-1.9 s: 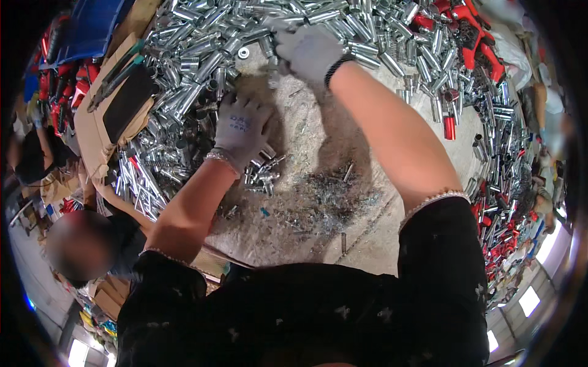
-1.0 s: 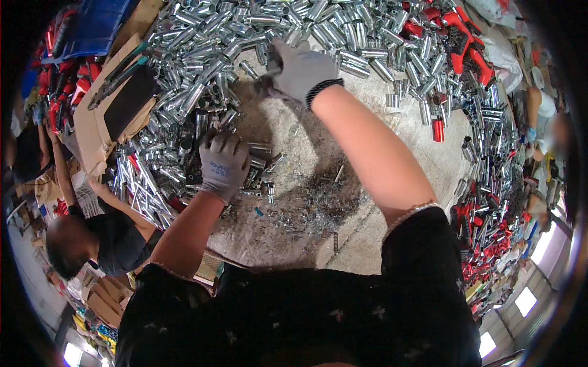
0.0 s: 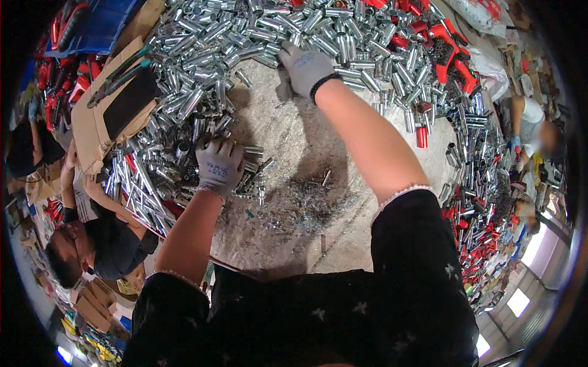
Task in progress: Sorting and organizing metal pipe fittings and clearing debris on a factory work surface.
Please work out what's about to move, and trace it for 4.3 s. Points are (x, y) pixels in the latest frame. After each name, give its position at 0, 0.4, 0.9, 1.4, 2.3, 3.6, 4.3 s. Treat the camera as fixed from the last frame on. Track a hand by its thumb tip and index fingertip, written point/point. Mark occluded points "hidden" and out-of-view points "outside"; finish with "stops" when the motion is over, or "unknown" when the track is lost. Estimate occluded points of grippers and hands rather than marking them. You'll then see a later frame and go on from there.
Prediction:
grey wiping rag: (286, 81) (351, 37) (305, 72) (287, 115) (238, 120) (238, 129) (229, 124)
left hand: (238, 160)/(235, 150) (239, 160)/(236, 149) (238, 160)/(234, 151) (239, 160)/(237, 149) (241, 158)/(239, 148) (240, 159)/(233, 149) (240, 161)/(233, 138)
right hand: (292, 73)/(284, 53) (348, 42)/(362, 33) (300, 77)/(298, 66) (292, 118)/(286, 107) (248, 129)/(247, 125) (248, 131)/(245, 125) (238, 137)/(236, 121)

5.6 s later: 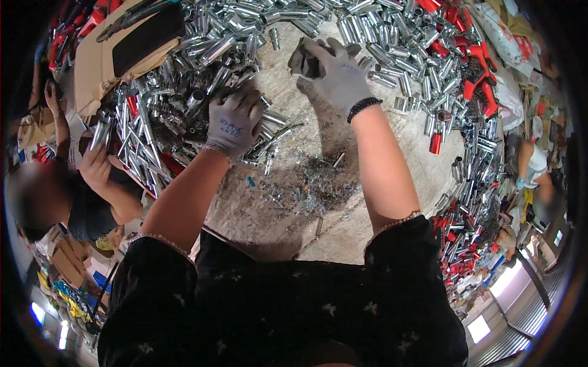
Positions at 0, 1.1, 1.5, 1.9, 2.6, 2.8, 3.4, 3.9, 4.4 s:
grey wiping rag: (308, 60) (294, 92) (302, 102) (346, 93) (348, 125) (328, 162) (336, 166) (346, 150) (390, 117)
left hand: (255, 118)/(258, 104) (268, 116)/(266, 108) (266, 114)/(265, 103) (267, 116)/(267, 107) (267, 114)/(266, 103) (266, 114)/(265, 104) (247, 118)/(247, 104) (249, 114)/(255, 96) (248, 112)/(255, 95)
right hand: (316, 74)/(315, 44) (300, 92)/(291, 80) (309, 113)/(301, 103) (346, 110)/(338, 94) (355, 126)/(358, 116) (337, 162)/(335, 155) (343, 174)/(339, 164) (349, 162)/(351, 148) (393, 127)/(402, 111)

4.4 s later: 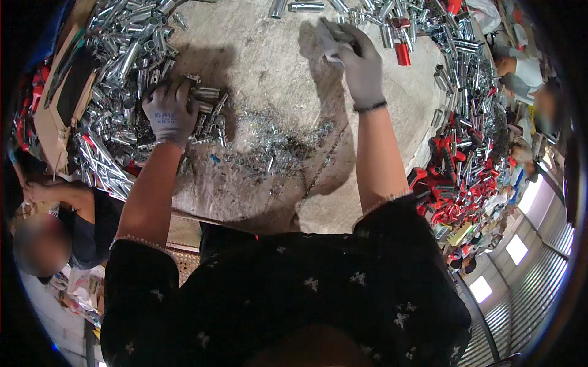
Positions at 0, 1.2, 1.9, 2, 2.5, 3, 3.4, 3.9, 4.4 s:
grey wiping rag: (333, 40) (258, 111) (235, 131) (224, 130) (224, 151) (214, 139) (205, 94) (228, 92) (204, 98)
handful of chrome sockets: (207, 99) (207, 99) (207, 99) (207, 99) (209, 106) (196, 78) (169, 5) hidden hidden
left hand: (190, 96)/(188, 78) (193, 97)/(190, 80) (193, 94)/(197, 70) (195, 94)/(204, 71) (207, 118)/(214, 82) (206, 91)/(204, 72) (183, 27)/(195, 1) (214, 144)/(214, 131) (218, 147)/(216, 140)
right hand: (339, 50)/(345, 30) (273, 127)/(264, 118) (226, 142)/(241, 121) (223, 130)/(231, 112) (226, 138)/(235, 135) (214, 122)/(212, 128) (220, 78)/(214, 76) (239, 94)/(233, 86) (207, 110)/(210, 89)

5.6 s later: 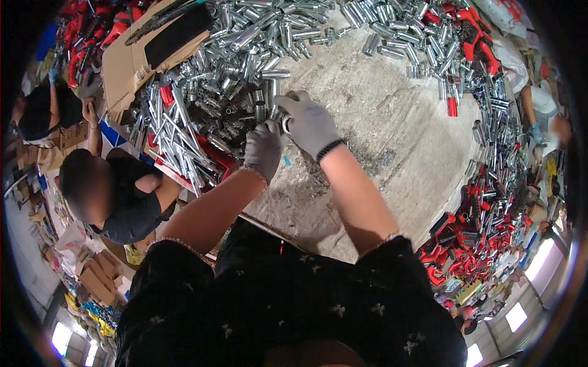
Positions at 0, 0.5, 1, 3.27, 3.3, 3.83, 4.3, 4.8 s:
grey wiping rag: (288, 112) (296, 82) (287, 78) (365, 175) (366, 175) (338, 83) (324, 97) (295, 87)
left hand: (269, 140)/(265, 127) (274, 139)/(279, 129) (282, 124)/(274, 113) (250, 5)/outside (249, 6)/outside (281, 155)/(286, 140) (276, 143)/(281, 138) (279, 169)/(283, 160)
right hand: (289, 117)/(282, 99) (297, 91)/(290, 71) (288, 82)/(280, 66) (373, 163)/(361, 162) (376, 163)/(365, 161) (341, 83)/(346, 72) (317, 98)/(319, 90) (301, 89)/(293, 79)

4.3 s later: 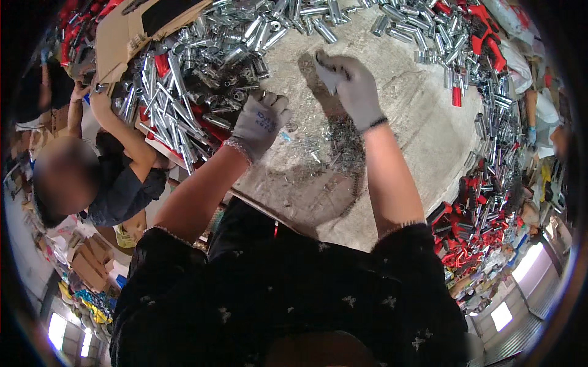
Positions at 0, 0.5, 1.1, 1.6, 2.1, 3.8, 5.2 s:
grey wiping rag: (328, 72) (298, 61) (280, 63) (292, 76) (273, 98) (356, 135) (394, 210)
left hand: (275, 119)/(281, 115) (277, 145)/(282, 137) (267, 127)/(271, 117) (255, 127)/(256, 114) (252, 127)/(255, 112) (176, 80)/(170, 75) (341, 187)/(345, 185)
right hand: (322, 73)/(324, 65) (305, 63)/(296, 53) (282, 63)/(277, 58) (293, 80)/(290, 81) (278, 106)/(276, 96) (367, 137)/(366, 129) (397, 209)/(397, 203)

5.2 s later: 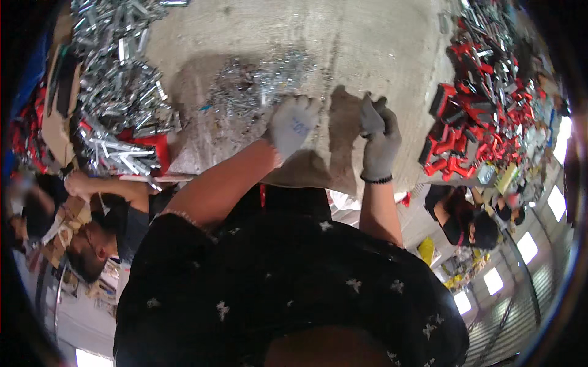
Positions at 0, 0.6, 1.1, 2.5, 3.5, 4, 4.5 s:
grey wiping rag: (370, 117) (341, 118) (332, 119) (335, 119) (329, 116) (335, 114) (330, 90)
left hand: (302, 118)/(305, 114) (124, 99)/(115, 97) (190, 116)/(177, 110) (193, 98)/(189, 91) (252, 78)/(255, 73) (221, 106)/(225, 94) (159, 155)/(154, 146)
right hand: (372, 114)/(372, 107) (344, 115)/(341, 108) (333, 114)/(330, 108) (337, 120)/(333, 109) (330, 115)/(327, 106) (333, 113)/(330, 104) (329, 89)/(330, 76)

